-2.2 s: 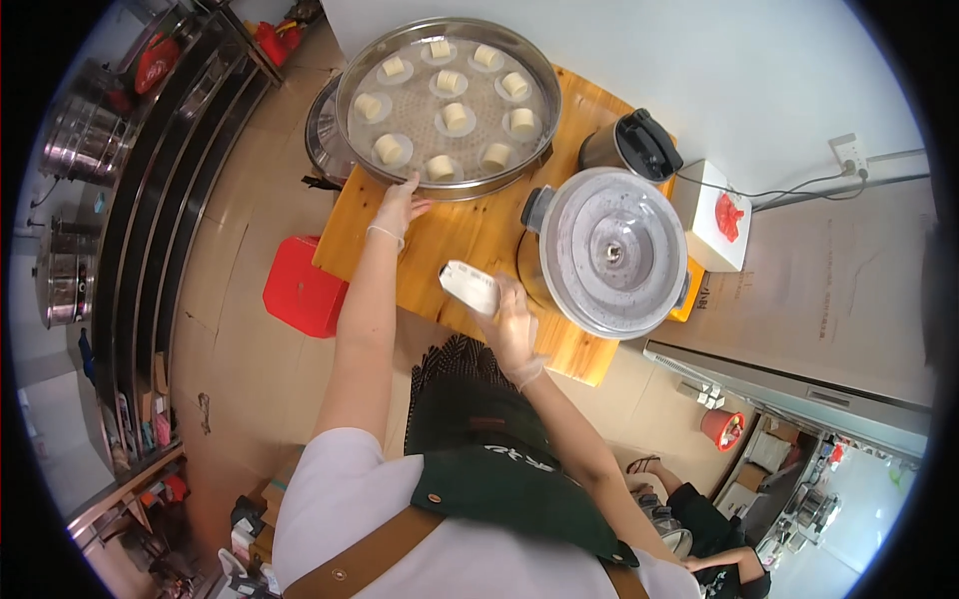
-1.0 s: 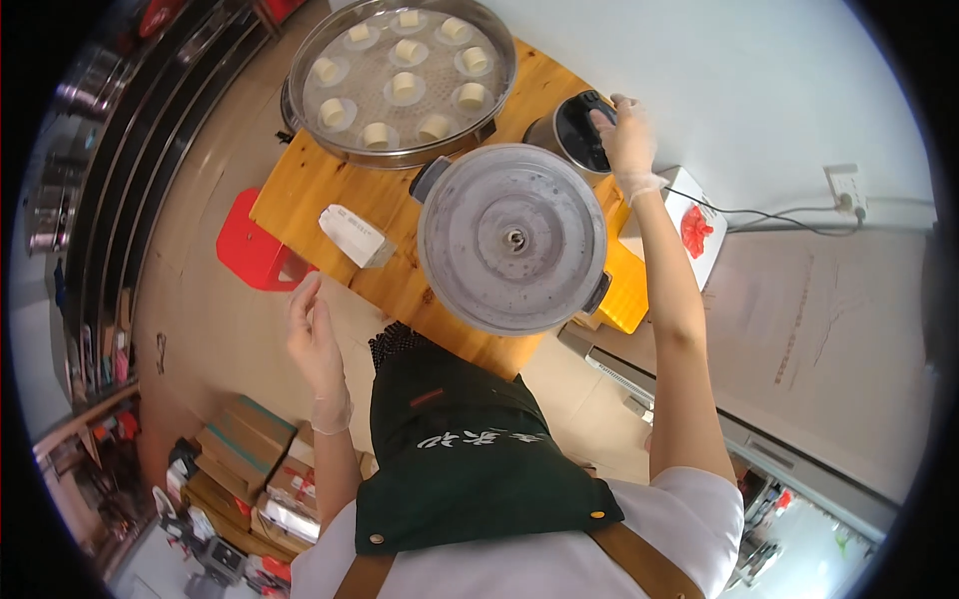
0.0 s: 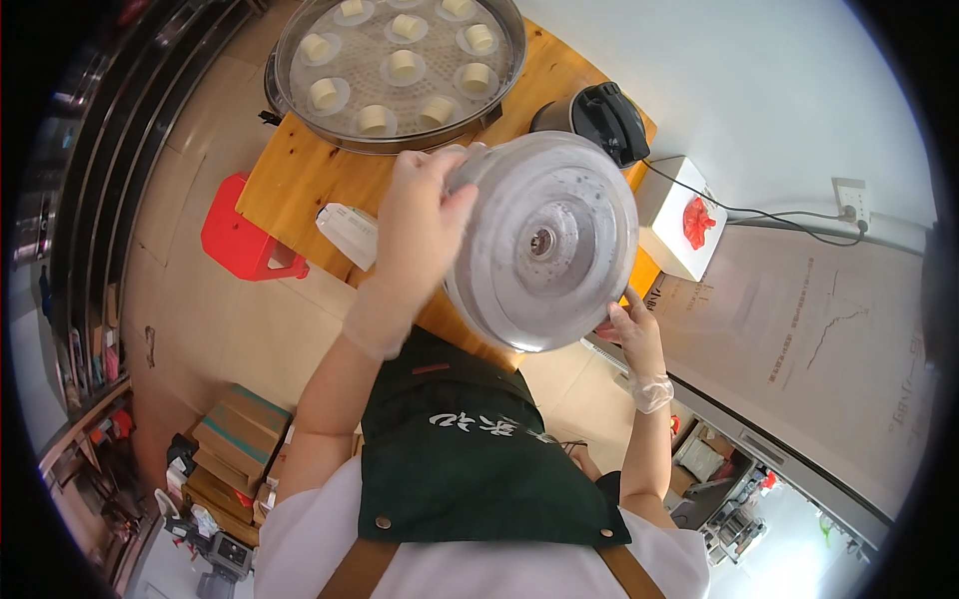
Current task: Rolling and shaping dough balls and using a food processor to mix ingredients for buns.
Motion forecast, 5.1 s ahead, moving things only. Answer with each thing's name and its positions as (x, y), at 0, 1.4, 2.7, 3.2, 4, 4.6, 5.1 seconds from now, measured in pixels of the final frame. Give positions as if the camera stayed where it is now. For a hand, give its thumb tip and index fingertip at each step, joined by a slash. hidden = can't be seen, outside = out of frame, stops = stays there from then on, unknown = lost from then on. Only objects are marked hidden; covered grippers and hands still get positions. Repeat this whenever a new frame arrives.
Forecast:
clear round food processor lid: (539, 241) (408, 436) (245, 331) (227, 348) (527, 242) stops
steel food processor motor with black handle: (593, 124) (593, 124) (593, 124) (593, 124) (593, 124) (593, 124) (636, 124)
left hand: (475, 198)/(465, 160) (268, 405)/(270, 396) (187, 404)/(183, 398) (169, 415)/(162, 412) (440, 190)/(442, 161) (479, 230)/(479, 165) (475, 224)/(483, 168)
right hand: (611, 303)/(617, 286) (544, 405)/(569, 383) (494, 292)/(476, 248) (550, 282)/(549, 264) (606, 303)/(619, 289) (634, 154)/(658, 140) (673, 113)/(680, 99)

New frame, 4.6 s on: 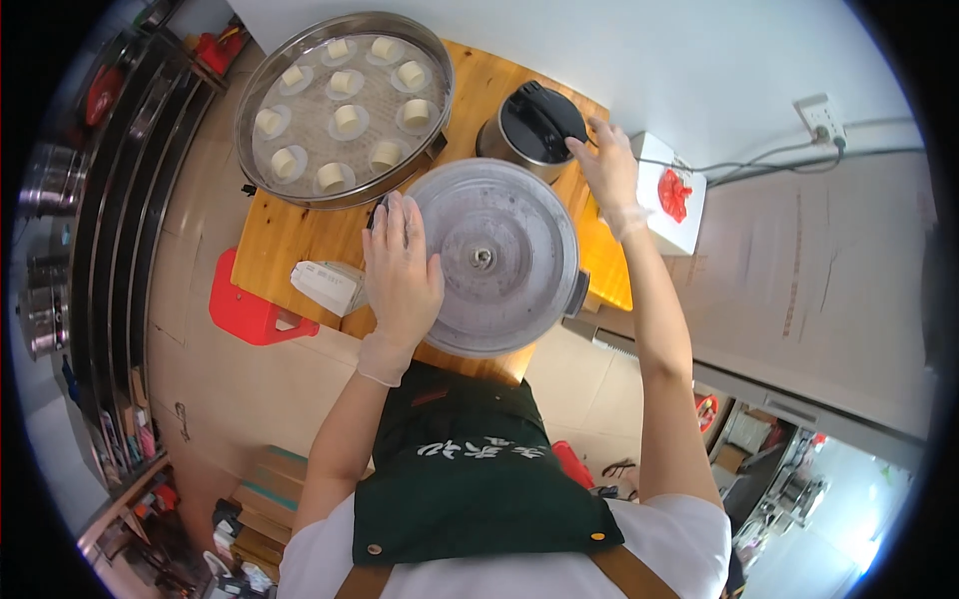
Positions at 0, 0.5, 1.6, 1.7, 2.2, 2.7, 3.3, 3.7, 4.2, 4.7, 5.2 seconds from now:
clear round food processor lid: (482, 258) (475, 258) (455, 270) (455, 270) (458, 273) (458, 270) (491, 281) stops
steel food processor motor with black handle: (532, 130) (561, 113) (468, 279) (479, 276) (476, 273) (476, 262) (501, 250) (530, 250) (531, 249) (539, 259) (542, 258)
left hand: (433, 258)/(413, 199) (426, 253)/(417, 201) (427, 268)/(407, 228) (424, 266)/(406, 228) (426, 260)/(409, 222) (426, 254)/(406, 216) (432, 204)/(425, 184) (421, 236)/(412, 217) (579, 175)/(608, 154) (597, 192)/(618, 167) (598, 191)/(618, 169)
right hand: (572, 143)/(592, 122) (593, 90)/(600, 74) (569, 281)/(548, 220) (568, 287)/(554, 222) (540, 228)/(556, 203) (559, 182)/(565, 203) (567, 203)/(582, 195) (572, 198)/(617, 170) (579, 193)/(611, 153) stops

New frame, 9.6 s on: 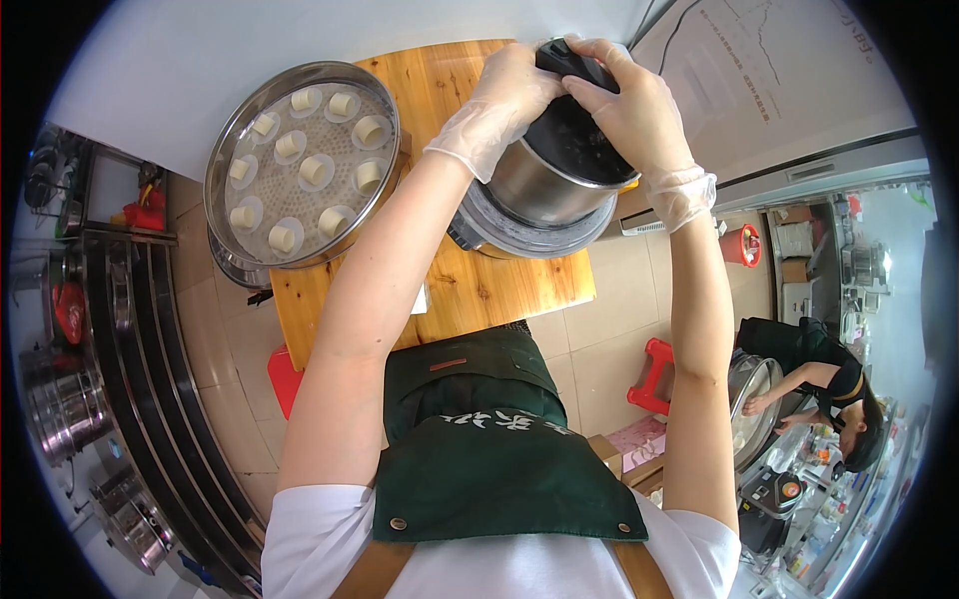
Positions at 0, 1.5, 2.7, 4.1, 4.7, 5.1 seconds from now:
white milk carton: (420, 299) (420, 299) (420, 299) (420, 299) (406, 204) (474, 82)
steel food processor motor with black handle: (565, 148) (565, 147) (562, 146) (555, 144) (551, 134) (549, 138)
left hand: (571, 80)/(571, 57) (570, 82)/(570, 59) (569, 82)/(571, 61) (463, 213)/(439, 140) (403, 208)/(384, 179) (471, 88)/(458, 61)

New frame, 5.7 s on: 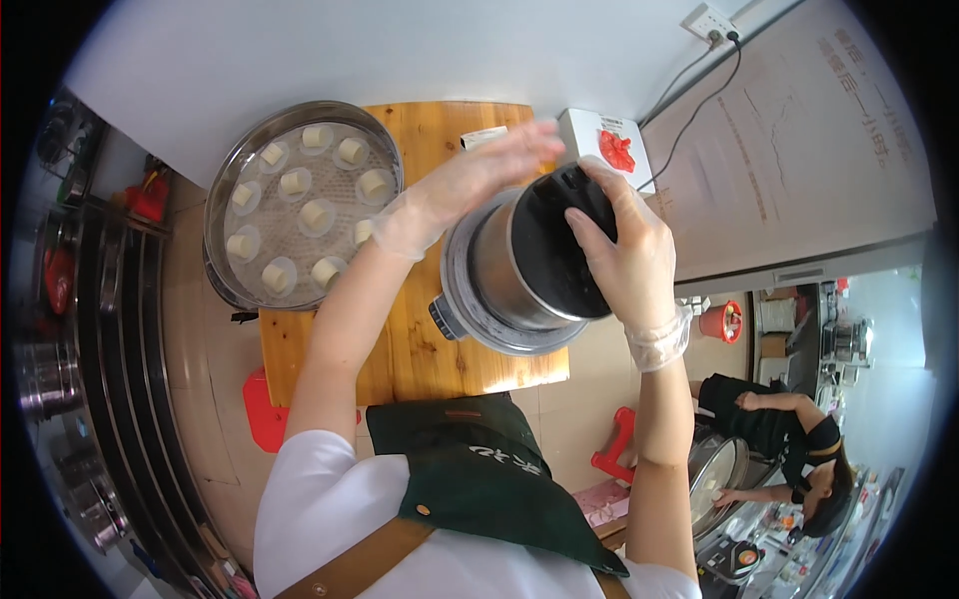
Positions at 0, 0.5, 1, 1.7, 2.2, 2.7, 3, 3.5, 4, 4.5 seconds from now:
left hand: (540, 168)/(549, 125) (576, 182)/(587, 163) (583, 193)/(594, 171) stops
right hand: (576, 216)/(592, 166) (572, 193)/(586, 150) stops

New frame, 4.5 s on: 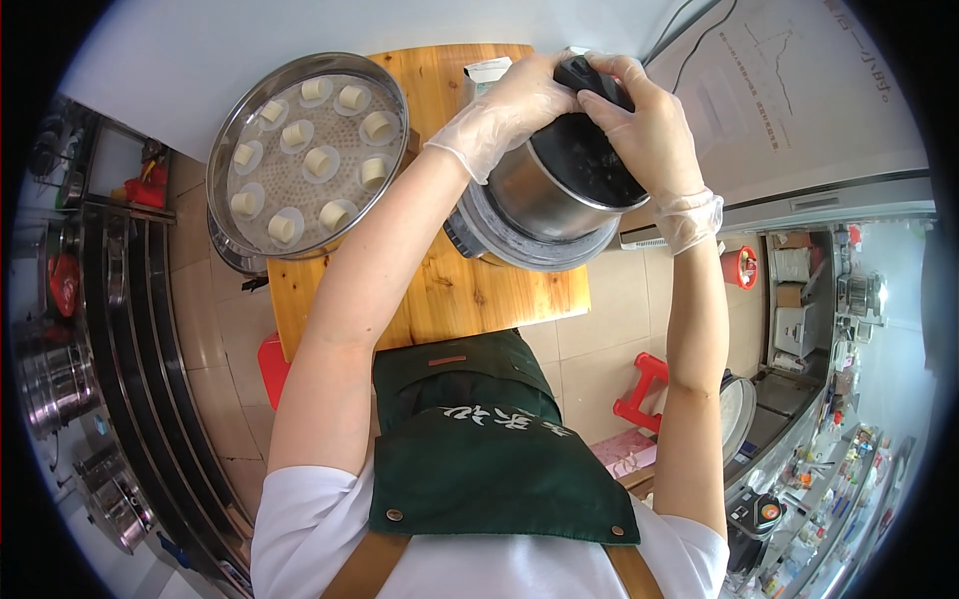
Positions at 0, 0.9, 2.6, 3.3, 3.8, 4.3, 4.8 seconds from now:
clear round food processor lid: (538, 210) (538, 210) (531, 194) (562, 165) (595, 156) (659, 238) (668, 270)
steel food processor motor with black handle: (569, 163) (568, 164) (578, 147) (755, 200) (771, 235) (785, 267) (775, 295)
left hand: (600, 96)/(608, 83) (595, 100)/(603, 79) (473, 243)/(438, 221) (540, 211)/(499, 179) (598, 214)/(556, 171) (631, 274)/(618, 226) (640, 290)/(634, 249)
right hand: (586, 98)/(596, 66) (581, 97)/(611, 46) (637, 82)/(599, 54) (839, 185)/(816, 148) (847, 224)/(834, 192) (865, 273)/(855, 239) (844, 297)/(842, 269)

